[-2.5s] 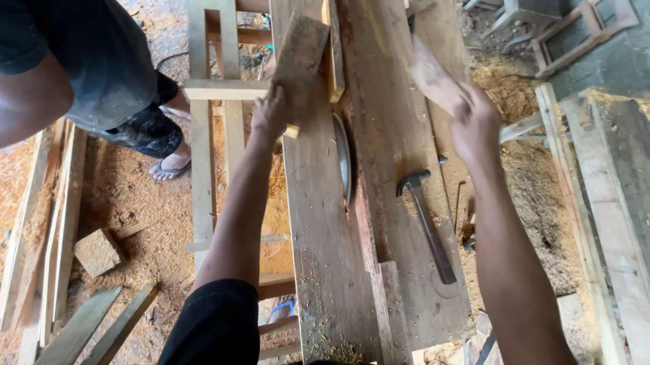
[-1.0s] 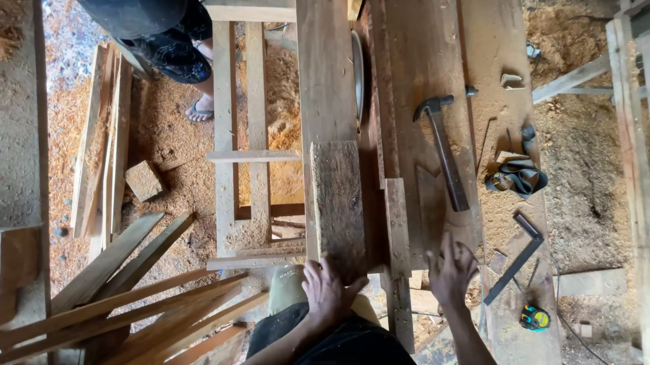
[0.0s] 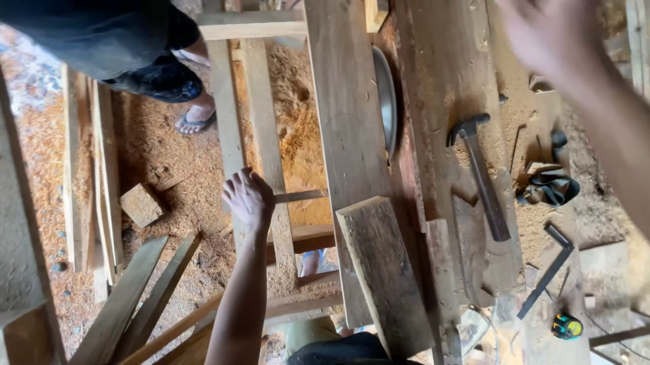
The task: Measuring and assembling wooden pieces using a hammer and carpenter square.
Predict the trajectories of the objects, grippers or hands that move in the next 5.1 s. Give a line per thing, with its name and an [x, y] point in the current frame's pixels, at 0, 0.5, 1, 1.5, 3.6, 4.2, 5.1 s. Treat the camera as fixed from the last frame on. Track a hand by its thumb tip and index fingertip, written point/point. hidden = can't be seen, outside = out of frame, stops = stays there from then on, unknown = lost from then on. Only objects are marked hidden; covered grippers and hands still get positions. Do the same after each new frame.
light grooved wooden board: [376, 14] outside outside [557, 168] [464, 334] [485, 340] [496, 352]
dark metal carpenter square: [549, 272] [549, 272] [549, 272] [549, 272] hidden outside outside
left hand: [250, 173]/[248, 172] [258, 175]/[246, 170] [257, 175]/[242, 167] [473, 319]/[439, 260] outside outside outside

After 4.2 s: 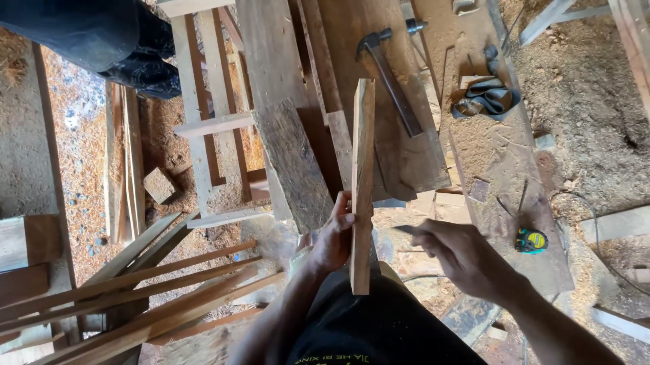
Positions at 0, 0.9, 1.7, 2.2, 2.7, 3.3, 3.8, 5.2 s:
light grooved wooden board: [362, 187] [363, 190] [359, 189] [359, 194] [347, 218] [328, 251] [358, 246] [425, 208]
dark metal carpenter square: [447, 239] [463, 233] [460, 235] [461, 241] [454, 275] [451, 323] [492, 324] [524, 244]
left hand: [352, 218]/[360, 199] [351, 230]/[360, 202] [347, 231]/[355, 202] [349, 236]/[357, 207] [331, 263]/[348, 225] [308, 314]/[328, 256] [346, 331]/[355, 255] [422, 253]/[422, 213]
right hand: [428, 235]/[426, 234] [383, 237]/[398, 241] [381, 237]/[393, 242] [381, 243]/[393, 249] [367, 271]/[385, 277] [345, 323]/[360, 318] [389, 336]/[393, 326] [463, 259]/[468, 262]

